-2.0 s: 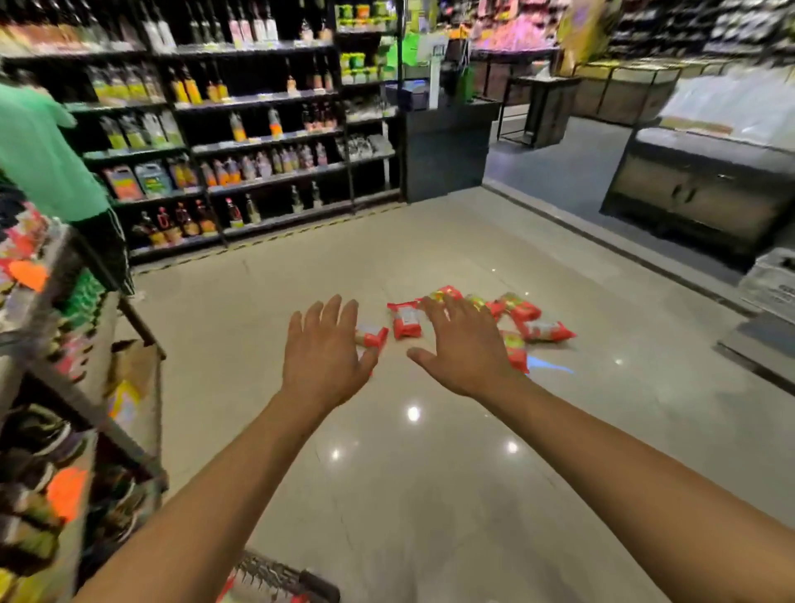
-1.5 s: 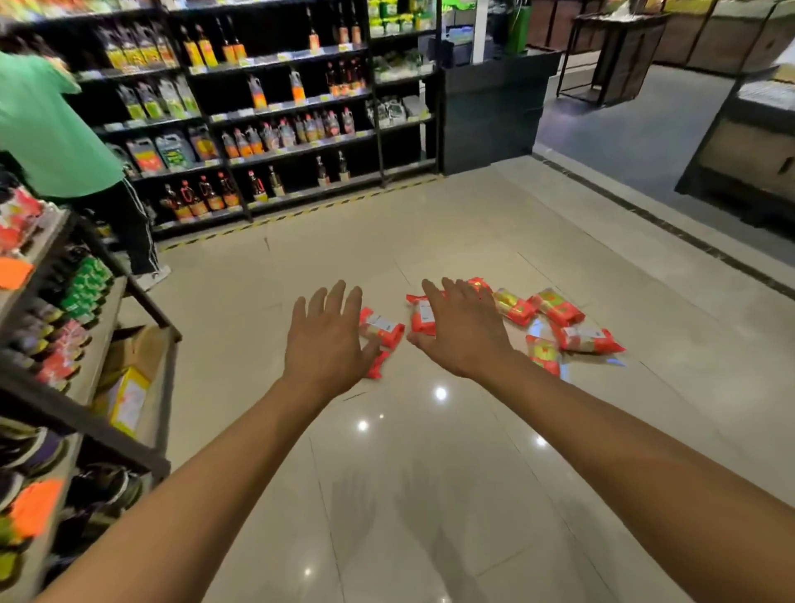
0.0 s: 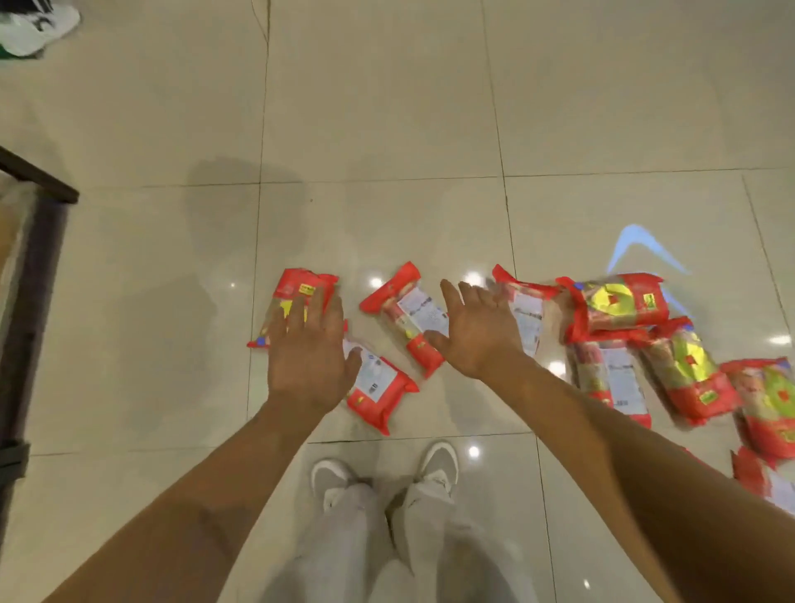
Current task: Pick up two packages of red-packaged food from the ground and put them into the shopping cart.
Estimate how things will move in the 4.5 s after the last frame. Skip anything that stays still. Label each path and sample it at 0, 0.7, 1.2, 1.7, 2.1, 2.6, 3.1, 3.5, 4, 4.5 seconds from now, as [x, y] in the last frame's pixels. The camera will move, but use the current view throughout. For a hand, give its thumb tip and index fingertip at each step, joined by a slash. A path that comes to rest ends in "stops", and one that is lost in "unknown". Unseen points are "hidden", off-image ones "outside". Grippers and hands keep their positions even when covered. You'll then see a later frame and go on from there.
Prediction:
red package with white label: [373, 385] [365, 377] [363, 387] [190, 278] hidden hidden hidden hidden hidden hidden
red package with white label: [414, 316] [419, 318] [422, 345] [404, 213] hidden hidden hidden hidden hidden hidden
left hand: [353, 351]/[328, 301] [365, 365]/[354, 378] [361, 379]/[344, 380] [166, 279]/[107, 250] unknown
right hand: [427, 327]/[447, 277] [407, 326]/[428, 301] [411, 355]/[430, 334] [394, 239]/[448, 180] unknown

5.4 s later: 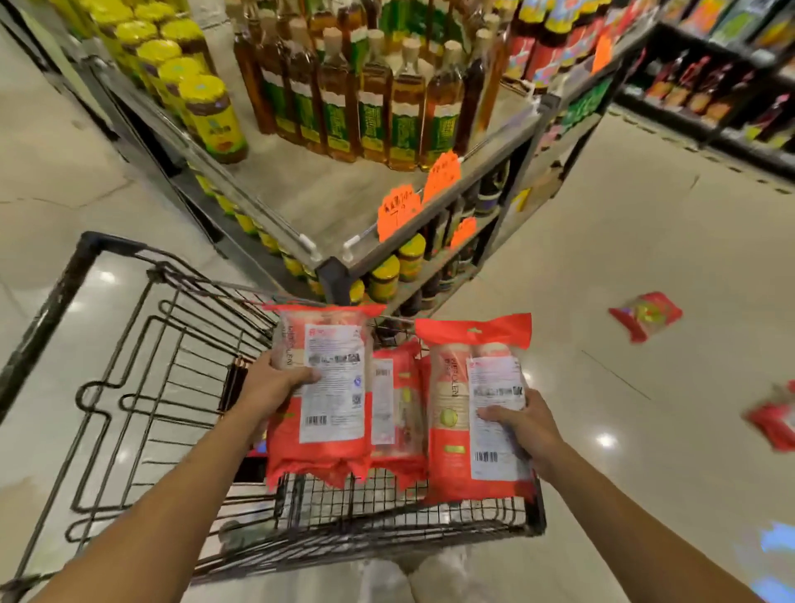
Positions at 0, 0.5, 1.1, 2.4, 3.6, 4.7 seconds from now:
red package with white label: [323, 392] [296, 394] [302, 388] hidden hidden hidden
red package with white label: [478, 410] [462, 419] [465, 418] outside hidden hidden
left hand: [322, 381]/[307, 364] [293, 385]/[283, 375] [311, 353]/[287, 331] outside outside outside
right hand: [476, 417]/[494, 398] [461, 428]/[471, 411] [437, 369]/[455, 346] outside outside outside

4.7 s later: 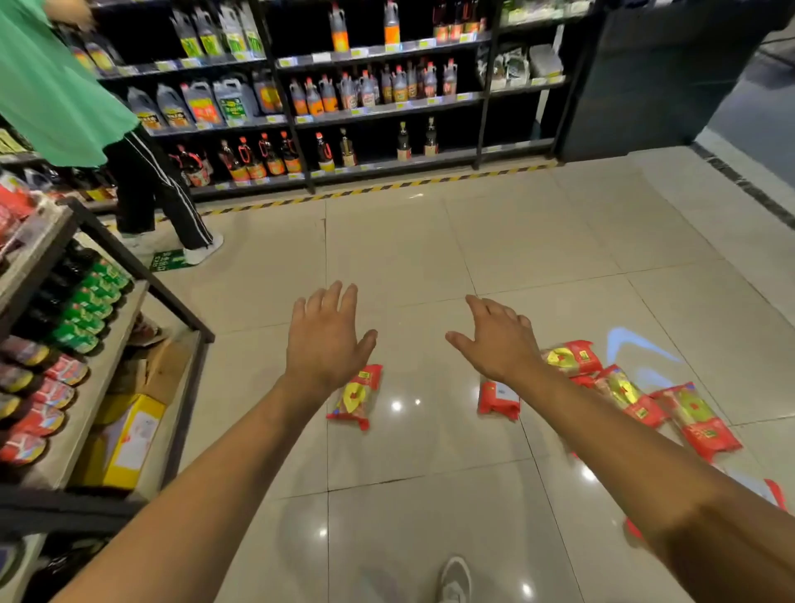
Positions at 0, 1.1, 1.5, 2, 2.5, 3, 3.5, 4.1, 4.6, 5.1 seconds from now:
red package with gold circle: [355, 395] [355, 395] [358, 392] [387, 386] [387, 361] [353, 251] [294, 237] hidden hidden hidden
red package with white label: [499, 397] [499, 397] [502, 383] [454, 383] [437, 353] [416, 246] [379, 200] outside hidden hidden
left hand: [372, 330]/[348, 286] [373, 334]/[361, 323] [373, 379]/[354, 373] [390, 368]/[378, 372] [389, 345]/[379, 341] [356, 235]/[332, 231] [288, 210]/[232, 211] unknown
right hand: [449, 329]/[469, 294] [473, 326]/[488, 323] [480, 362]/[497, 368] [445, 363]/[454, 369] [433, 336]/[447, 332] [414, 221]/[438, 214] [376, 174]/[395, 154] outside unknown

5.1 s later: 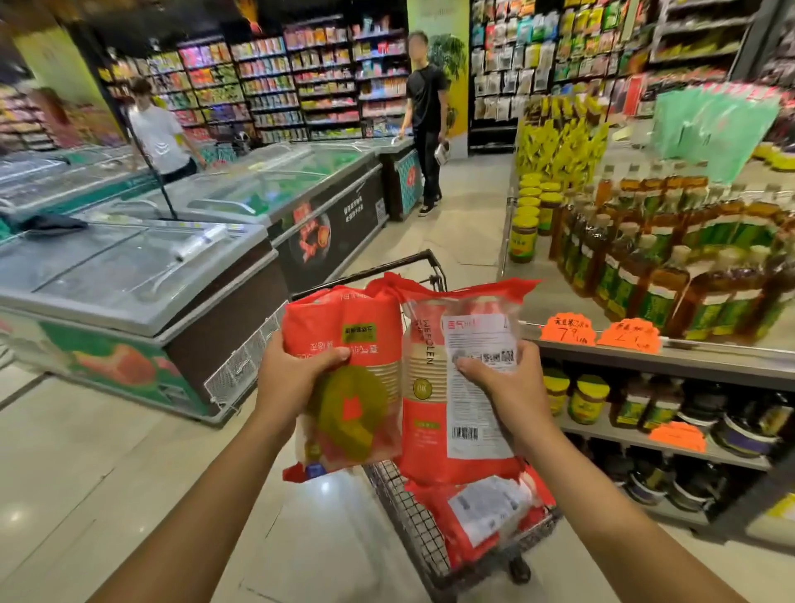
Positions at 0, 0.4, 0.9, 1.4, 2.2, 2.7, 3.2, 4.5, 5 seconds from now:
red package with gold circle: [345, 379] [370, 319] [425, 331] [452, 411] [436, 384] hidden hidden hidden hidden
red package with white label: [462, 379] [490, 322] [521, 400] [488, 503] [491, 509] [491, 509] hidden hidden hidden
left hand: [351, 349]/[312, 327] [375, 294]/[352, 282] [438, 320]/[437, 313] [467, 402]/[463, 396] [506, 376]/[522, 358] [583, 538]/[671, 506] unknown
right hand: [455, 363]/[495, 343] [487, 306]/[516, 300] [506, 360]/[538, 385] [492, 464]/[512, 493] [525, 389]/[569, 396] [587, 574]/outside unknown

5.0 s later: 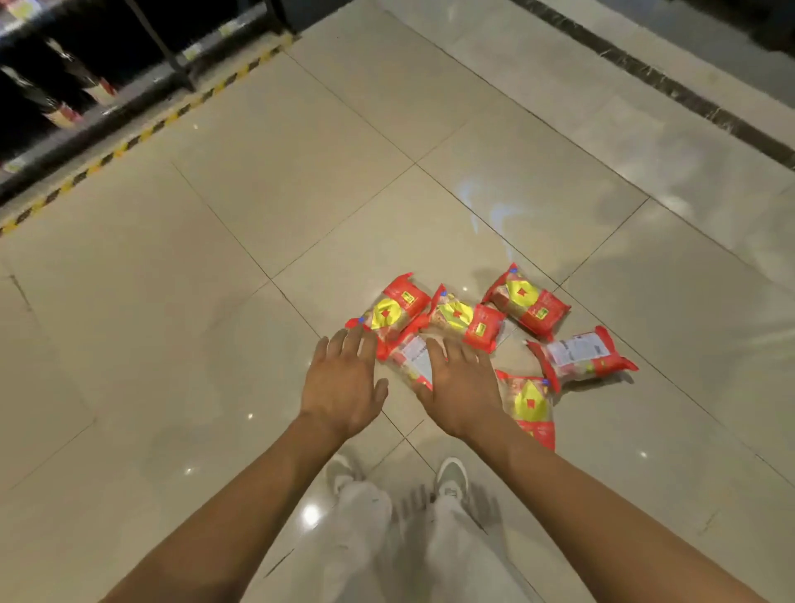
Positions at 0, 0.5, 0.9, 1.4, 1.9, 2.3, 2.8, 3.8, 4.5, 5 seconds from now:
red package with gold circle: [391, 311] [391, 311] [393, 311] [378, 325] [278, 290] outside hidden hidden hidden hidden
red package with white label: [415, 361] [415, 361] [418, 365] [416, 373] [387, 277] [125, 254] hidden hidden hidden hidden
left hand: [386, 378]/[371, 331] [382, 332]/[377, 307] [392, 319]/[381, 304] [379, 329]/[363, 311] [281, 305]/[252, 287] outside unknown
right hand: [415, 378]/[431, 335] [407, 352]/[425, 333] [415, 369]/[431, 342] [415, 376]/[427, 359] [376, 287]/[413, 258] [97, 297]/[150, 192] unknown

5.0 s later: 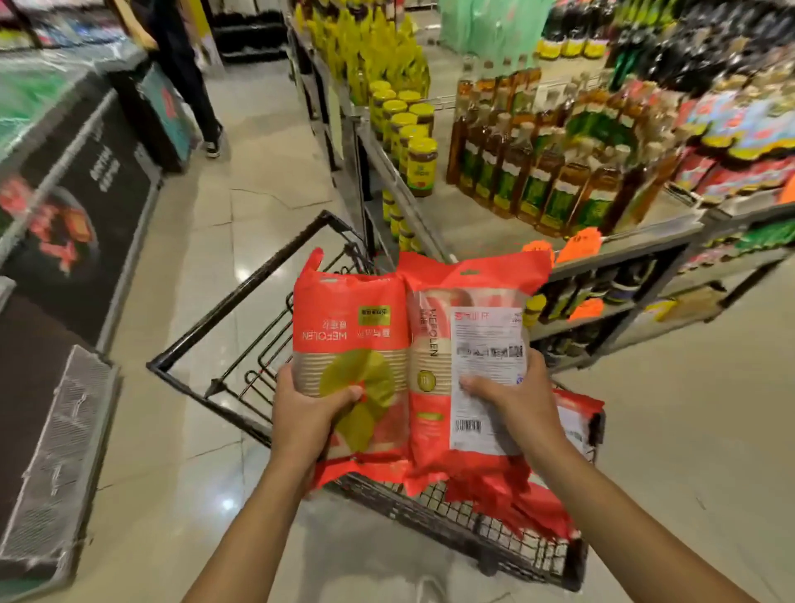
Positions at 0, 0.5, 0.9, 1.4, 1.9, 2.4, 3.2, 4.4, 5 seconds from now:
red package with gold circle: [352, 373] [389, 319] [400, 345] [396, 346] [375, 340] hidden hidden hidden hidden
red package with white label: [470, 370] [472, 354] [466, 388] [460, 381] [444, 361] hidden hidden hidden hidden
left hand: [363, 394]/[319, 361] [392, 333]/[369, 310] [404, 353]/[392, 342] [392, 346]/[380, 335] [441, 317]/[442, 301] outside unknown
right hand: [461, 384]/[499, 351] [465, 353]/[490, 348] [454, 380]/[483, 389] [464, 374]/[502, 380] [472, 338]/[526, 335] outside unknown

